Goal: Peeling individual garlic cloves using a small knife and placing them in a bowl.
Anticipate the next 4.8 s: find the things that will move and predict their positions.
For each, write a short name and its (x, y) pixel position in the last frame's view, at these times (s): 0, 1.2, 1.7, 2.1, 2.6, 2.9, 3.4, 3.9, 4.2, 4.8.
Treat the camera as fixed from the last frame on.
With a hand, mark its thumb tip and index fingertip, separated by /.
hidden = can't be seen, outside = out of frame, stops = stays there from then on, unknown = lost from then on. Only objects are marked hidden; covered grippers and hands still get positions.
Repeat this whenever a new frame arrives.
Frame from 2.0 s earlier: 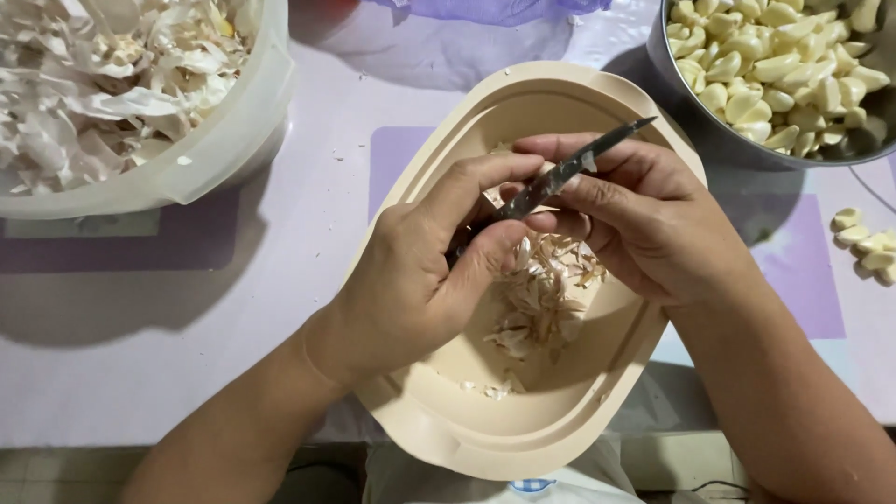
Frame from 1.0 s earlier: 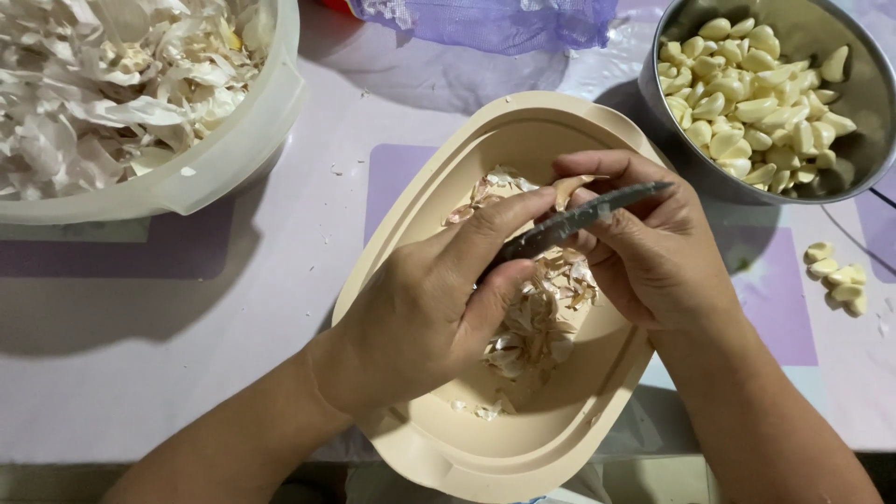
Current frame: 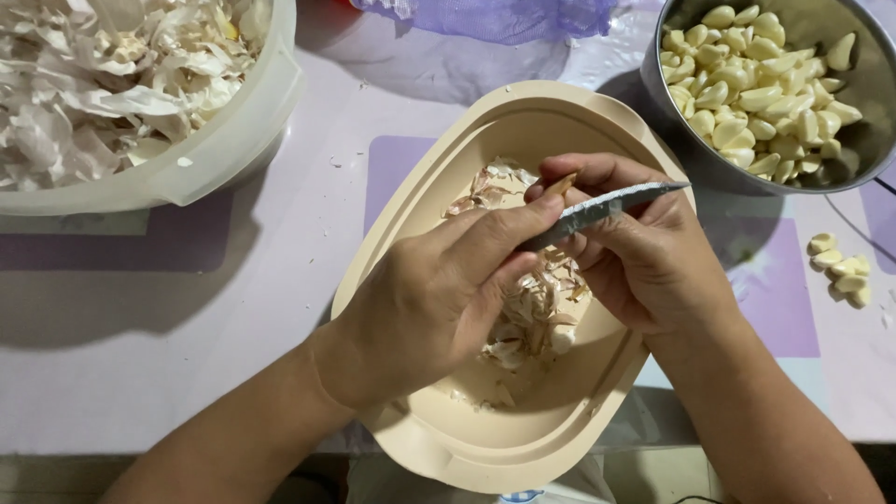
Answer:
small paring knife: (557, 227) (557, 241) (545, 225) (476, 156) (529, 234) (531, 232) (540, 225) (531, 211) (471, 151) (539, 242)
garlic clove: (561, 192) (563, 193) (556, 220) (561, 208) (557, 200) (573, 184) (575, 190) (587, 189) (585, 183) (573, 192)
left hand: (534, 266)/(555, 205) (539, 276)/(563, 198) (529, 257)/(557, 190) (480, 206)/(489, 129) (529, 261)/(552, 182) (528, 260)/(551, 174) (530, 257)/(559, 187) (528, 255)/(559, 188) (470, 201)/(482, 117) (535, 268)/(557, 182)
right hand: (581, 221)/(552, 168) (583, 203)/(551, 160) (579, 221)/(541, 180) (585, 216)/(550, 172) (587, 215)/(562, 176) (587, 216)/(577, 157) (591, 206)/(584, 159) (591, 210)/(587, 147) (589, 207)/(585, 154) (569, 217)/(584, 165)

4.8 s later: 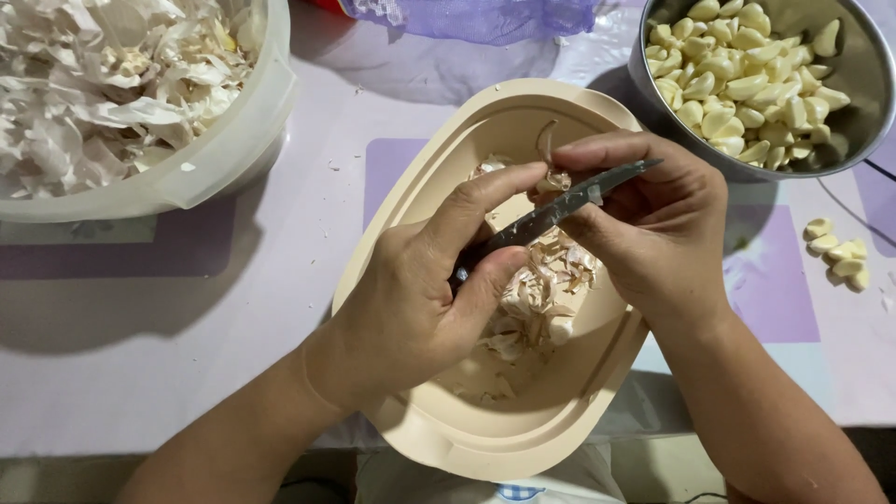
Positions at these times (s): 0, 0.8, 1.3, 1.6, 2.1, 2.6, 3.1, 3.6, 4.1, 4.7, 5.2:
small paring knife: (524, 230) (510, 208) (516, 222) (477, 177) (528, 230) (474, 167) (519, 218) (486, 186) (497, 197) (507, 198) (536, 220)
garlic clove: (557, 182) (553, 175) (572, 176) (575, 161) (564, 186) (553, 170) (559, 168) (558, 167) hidden hidden hidden
left hand: (522, 255)/(538, 172) (510, 236)/(539, 168) (499, 238)/(538, 168) (474, 217)/(487, 124) (524, 256)/(547, 177) (474, 205)/(490, 128) (516, 248)/(540, 160) (486, 226)/(506, 141) (498, 223)/(511, 161) (503, 226)/(513, 159) (526, 250)/(542, 172)
right hand: (554, 206)/(567, 155) (559, 199)/(572, 166) (569, 197)/(580, 161) (574, 181)/(572, 142) (546, 193)/(565, 159) (547, 200)/(559, 156) (571, 190)/(554, 143) (578, 177)/(553, 137) (674, 95)/(696, 106) (511, 250)/(501, 245) (574, 191)/(556, 161)

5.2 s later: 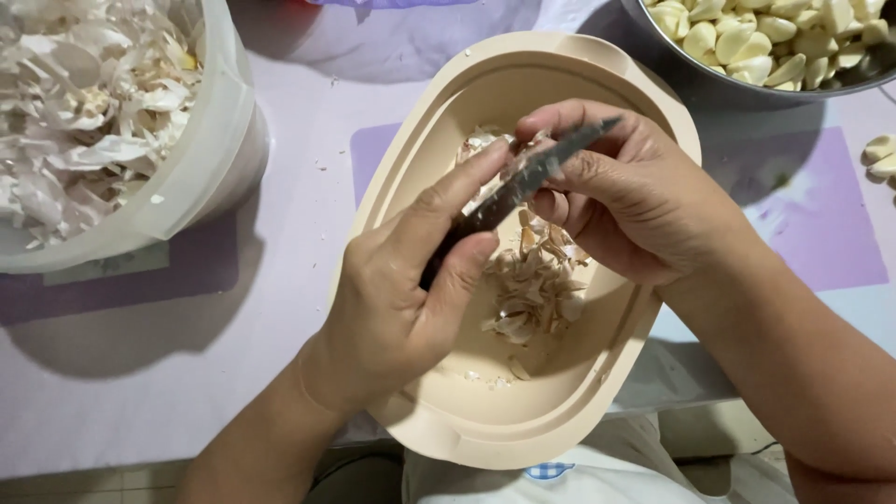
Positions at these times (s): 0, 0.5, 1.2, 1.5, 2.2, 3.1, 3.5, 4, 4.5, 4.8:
small paring knife: (496, 209) (517, 216) (500, 217) (421, 156) (517, 204) (491, 210) (458, 183) (493, 213) stops
garlic clove: (539, 151) (531, 161) (519, 171) (528, 180) (536, 158) (523, 174) (527, 167) (515, 169) (519, 173) (535, 164)
left hand: (490, 243)/(494, 153) (503, 252)/(514, 169) (488, 256)/(509, 182) (429, 195)/(430, 110) (498, 241)/(514, 166) (488, 244)/(505, 162) (455, 219)/(462, 132) (493, 252)/(509, 160) (476, 246)/(499, 170) (475, 247)/(492, 166)
right hand: (549, 163)/(526, 131) (543, 165)/(512, 132) (547, 186)/(507, 138) (542, 191)/(505, 136) (545, 171)/(515, 128) (542, 177)/(524, 135) (541, 179)/(521, 140) (546, 176)/(534, 107) (550, 171)/(541, 118) (546, 197)/(543, 121)

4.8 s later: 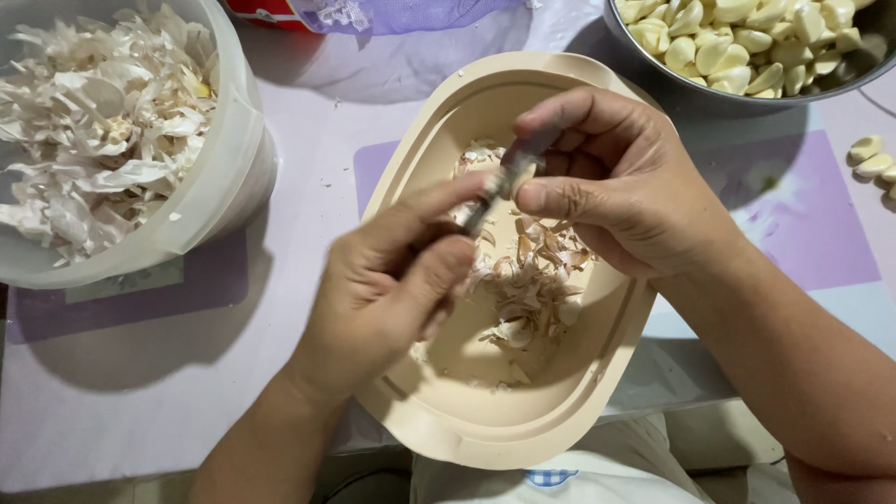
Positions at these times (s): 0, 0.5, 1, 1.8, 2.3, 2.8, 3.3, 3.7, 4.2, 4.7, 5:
small paring knife: (479, 216) (481, 220) (493, 221) (453, 205) (461, 207) (463, 196) (435, 201) (449, 201) (445, 200) (466, 199) (492, 223)
garlic clove: (519, 174) (520, 169) (524, 172) (527, 156) hidden hidden hidden hidden hidden hidden hidden
garlic clove: hidden hidden hidden (514, 332) (514, 332) (500, 280) (484, 222) (481, 215) (487, 209) (521, 151) (509, 168)
garlic clove: hidden hidden hidden hidden hidden hidden (473, 223) (468, 222) (471, 228) (504, 205) hidden
left hand: (465, 251)/(480, 177) (479, 258)/(484, 167) (484, 250)/(501, 174) (445, 230)/(458, 137) (453, 241)/(473, 164) (461, 228)/(462, 186) (485, 241)/(463, 171) (479, 243)/(468, 233) (468, 236)/(469, 230) (465, 233)/(476, 162) (489, 251)/(490, 176)
right hand: (530, 204)/(526, 134) (529, 190)/(537, 84) (517, 190)/(560, 47) (529, 182)/(563, 48) (614, 74)/(642, 35) (519, 327)/(483, 318) (490, 255)/(467, 215) (485, 254)/(474, 206) (500, 224)/(476, 196) (536, 158)/(513, 118) (531, 164)/(504, 139)

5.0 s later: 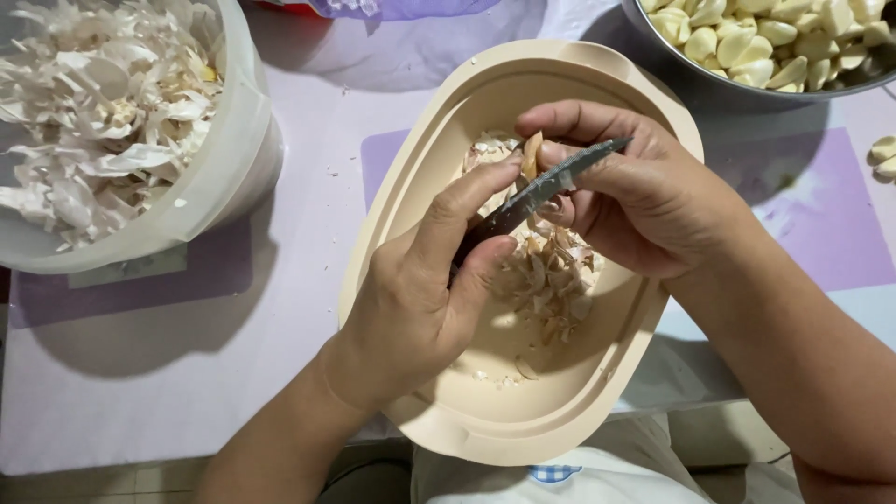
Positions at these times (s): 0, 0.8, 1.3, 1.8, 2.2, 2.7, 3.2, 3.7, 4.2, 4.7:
small paring knife: (510, 216) (512, 210) (506, 208) (408, 152) (512, 217) (517, 213) (500, 205) (424, 169) (491, 214) (495, 218)
garlic clove: (531, 158) (524, 169) (519, 170) (530, 184) (532, 160) (528, 166) (530, 171) (533, 187) (528, 183) (534, 191)
left hand: (505, 244)/(508, 166) (502, 243)/(506, 176) (489, 249)/(507, 180) (423, 193)/(415, 131) (505, 257)/(505, 158) (505, 249)/(511, 168) (496, 245)/(508, 163) (434, 214)/(429, 126) (485, 251)/(503, 169) (477, 250)/(508, 185)
right hand: (549, 155)/(521, 128) (539, 187)/(508, 144) (543, 189)/(497, 137) (541, 200)/(500, 142) (546, 162)/(515, 116) (546, 170)/(505, 132) (549, 181)/(513, 122) (544, 214)/(522, 164) (547, 185)/(528, 166) (557, 183)/(528, 152)

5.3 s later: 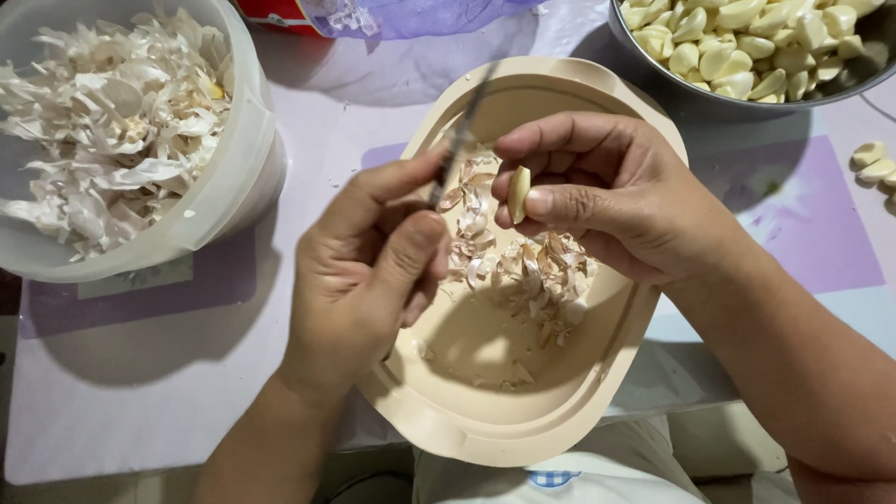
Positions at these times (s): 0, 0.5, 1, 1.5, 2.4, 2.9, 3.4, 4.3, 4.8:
small paring knife: (438, 189) (491, 227) (485, 216) (496, 224) (442, 193) (478, 209) (475, 206) (490, 219) (481, 211)
garlic clove: (519, 195) (515, 176) (516, 174) (531, 180) (535, 152) hidden hidden hidden hidden
garlic clove: hidden hidden hidden hidden (513, 207) (513, 207) (493, 213) (502, 190) (499, 193)
left hand: (435, 227)/(441, 157) (493, 258)/(499, 175) (489, 253)/(500, 170) (496, 257)/(510, 180) (442, 232)/(440, 146) (475, 233)/(490, 175) (471, 231)/(474, 158) (487, 252)/(494, 184) (474, 238)/(490, 186)
right hand: (533, 206)/(503, 153) (533, 205)/(519, 127) (523, 197)/(539, 93) (523, 202)/(588, 54) (551, 169)/(581, 22) (708, 41)/(702, 24) (504, 217)/(486, 198) (519, 200)/(512, 164) (504, 208)/(524, 176)

